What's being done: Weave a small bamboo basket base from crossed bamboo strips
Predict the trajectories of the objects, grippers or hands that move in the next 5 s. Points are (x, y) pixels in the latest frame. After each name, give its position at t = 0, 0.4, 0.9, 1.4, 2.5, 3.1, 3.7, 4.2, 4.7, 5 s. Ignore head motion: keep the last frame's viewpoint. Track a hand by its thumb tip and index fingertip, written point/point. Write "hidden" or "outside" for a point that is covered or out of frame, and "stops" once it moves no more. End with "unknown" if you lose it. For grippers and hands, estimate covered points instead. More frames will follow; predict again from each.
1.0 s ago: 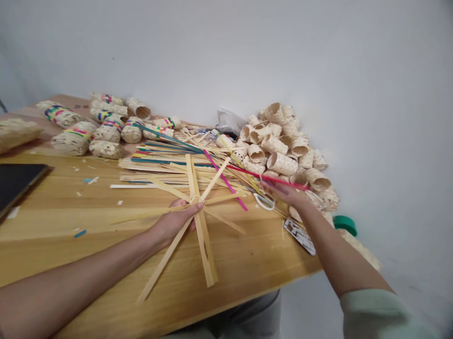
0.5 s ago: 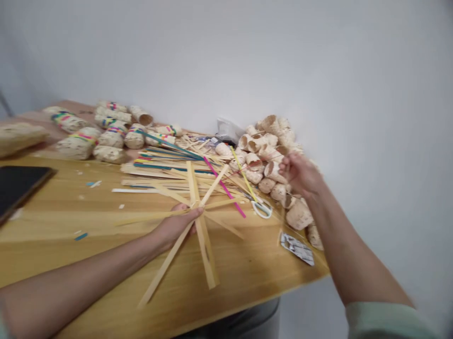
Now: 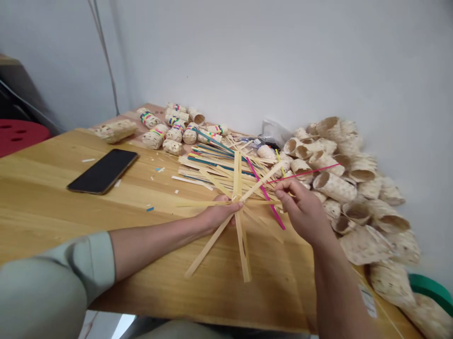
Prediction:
long thin bamboo weaving strand: (276, 191) (257, 189) (256, 187) (255, 195) (250, 202) (260, 198) (244, 200) (243, 197) (243, 199) (256, 191)
left hand: (247, 203)/(239, 209) (247, 197)/(238, 204) (248, 205)/(243, 211) (258, 211)/(250, 215) (257, 214)/(241, 216) (252, 206)/(241, 211) (253, 208)/(239, 214) (254, 206)/(238, 213) (251, 207)/(238, 213) (251, 203)/(239, 210)
right hand: (276, 191)/(274, 195) (259, 192)/(256, 190) (260, 191)/(254, 185) (254, 189)/(253, 192) (250, 195)/(252, 203) (262, 191)/(263, 180) (248, 198)/(241, 197) (248, 199)/(241, 194) (246, 199)/(239, 200) (262, 192)/(254, 188)

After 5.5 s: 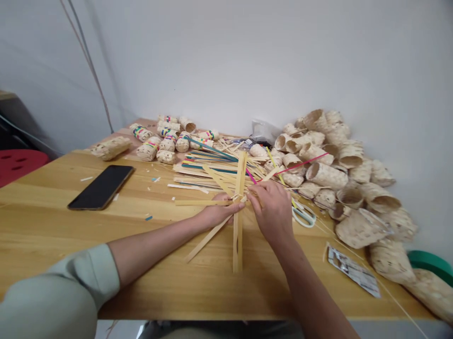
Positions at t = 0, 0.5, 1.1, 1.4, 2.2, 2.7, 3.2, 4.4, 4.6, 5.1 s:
star-shaped base of crossed bamboo strips: (239, 202) (237, 202) (238, 204) (237, 204) (235, 202) (236, 203) (236, 204) (240, 213) (240, 217) (239, 221)
long thin bamboo weaving strand: (248, 192) (255, 201) (247, 203) (246, 204) (256, 207) (245, 204) (244, 206) (250, 214) (248, 219) (245, 221)
left hand: (247, 204)/(236, 213) (247, 201)/(236, 212) (247, 202)/(237, 216) (247, 203)/(237, 216) (247, 199)/(236, 209) (244, 200)/(237, 210) (244, 201)/(236, 212) (252, 211)/(238, 225) (252, 215)/(237, 231) (248, 219)/(237, 234)
right hand: (251, 193)/(249, 190) (259, 202)/(255, 203) (251, 207)/(245, 209) (248, 207)/(243, 209) (259, 209)/(255, 211) (247, 208)/(247, 212) (246, 210)/(246, 215) (257, 215)/(253, 216) (252, 222)/(249, 226) (249, 223)/(247, 228)

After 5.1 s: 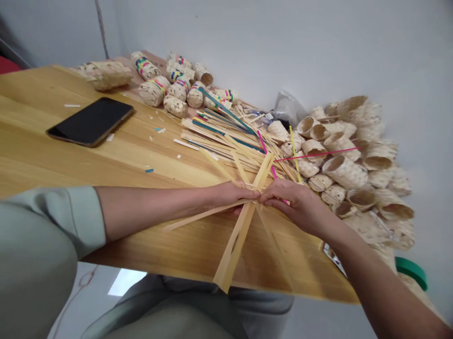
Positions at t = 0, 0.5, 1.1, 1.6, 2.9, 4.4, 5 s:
star-shaped base of crossed bamboo strips: (253, 195) (254, 197) (252, 198) (251, 197) (253, 194) (245, 170) (246, 171)
long thin bamboo weaving strand: (260, 197) (260, 198) (258, 196) (256, 196) (258, 195) (251, 166) (262, 169)
left hand: (266, 195)/(248, 209) (269, 198)/(258, 203) (270, 198)/(256, 207) (267, 198)/(259, 202) (262, 195)/(250, 206) (251, 166)/(242, 182) (254, 168)/(241, 187)
right hand: (265, 200)/(260, 205) (264, 202)/(261, 206) (260, 200)/(259, 202) (261, 200)/(258, 202) (265, 195)/(257, 205) (256, 180)/(247, 170) (265, 176)/(262, 172)

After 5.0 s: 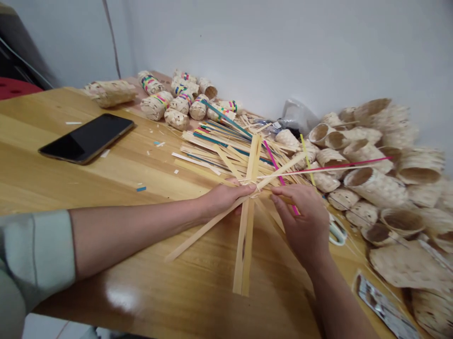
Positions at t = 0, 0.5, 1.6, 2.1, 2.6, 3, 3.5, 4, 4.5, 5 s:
star-shaped base of crossed bamboo strips: (251, 189) (253, 196) (252, 196) (253, 199) (252, 195) (256, 202) (257, 201) (253, 204) stops
long thin bamboo weaving strand: (270, 187) (264, 192) (261, 192) (261, 195) (279, 188) (267, 196) (264, 195) (259, 196) (261, 197) (264, 198)
left hand: (260, 185)/(245, 209) (265, 193)/(250, 211) (262, 191)/(251, 209) (262, 195)/(247, 215) (264, 192)/(251, 206) (266, 203)/(251, 215) (263, 186)/(256, 209) (257, 200)/(253, 209) (266, 200)/(265, 216) (265, 197)/(265, 215)
right hand: (275, 196)/(270, 191) (264, 199)/(264, 202) (261, 201)/(261, 202) (262, 200)/(263, 207) (281, 193)/(279, 190) (271, 194)/(268, 195) (267, 196)/(263, 190) (258, 202)/(257, 194) (260, 202)/(259, 197) (259, 202)/(259, 199)

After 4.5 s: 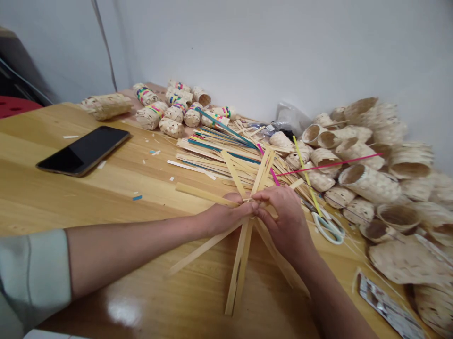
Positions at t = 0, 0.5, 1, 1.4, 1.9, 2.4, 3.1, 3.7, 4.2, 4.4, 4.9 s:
star-shaped base of crossed bamboo strips: (251, 207) (250, 207) (251, 206) (252, 208) (250, 204) (249, 203) (245, 192) (253, 207) (241, 188) stops
long thin bamboo weaving strand: (255, 200) (258, 200) (273, 194) (265, 200) (261, 201) (263, 201) (267, 199) (288, 215) (262, 203) (266, 207) (248, 205)
left hand: (260, 202)/(260, 218) (259, 199)/(260, 217) (255, 193)/(254, 213) (256, 196)/(248, 216) (253, 193)/(247, 211) (250, 188)/(243, 208) (244, 178)/(242, 199) (258, 192)/(249, 214) (240, 174)/(240, 194) (242, 175)/(236, 200) (241, 176)/(235, 194)
right hand: (254, 204)/(253, 199) (254, 204)/(254, 202) (278, 192)/(280, 190) (269, 196)/(271, 202) (265, 200)/(266, 209) (265, 201)/(265, 207) (271, 201)/(270, 207) (290, 215)/(292, 224) (260, 209)/(261, 213) (265, 209)/(263, 215) (250, 207)/(248, 213)

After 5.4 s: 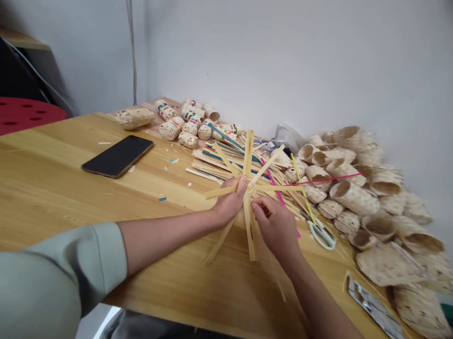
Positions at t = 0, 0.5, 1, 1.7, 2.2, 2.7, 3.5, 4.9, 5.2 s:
star-shaped base of crossed bamboo strips: (247, 187) (248, 185) (253, 189) (258, 202) (259, 207) (260, 210) (262, 214) (268, 207) (268, 207)
long thin bamboo weaving strand: (253, 202) (256, 201) (260, 206) (265, 201) (263, 200) (264, 204) (263, 208) (276, 203) (274, 200)
left hand: (246, 176)/(244, 193) (246, 173)/(245, 191) (251, 179)/(249, 198) (260, 194)/(257, 212) (268, 208)/(269, 209) (268, 209)/(268, 215) (270, 214)/(268, 223) (275, 208)/(266, 202) (275, 207)/(265, 202)
right hand: (256, 205)/(252, 210) (258, 203)/(253, 204) (260, 204)/(257, 210) (269, 202)/(264, 189) (268, 206)/(259, 196) (269, 206)/(260, 202) (265, 206)/(263, 208) (282, 199)/(271, 199) (277, 201)/(271, 199)

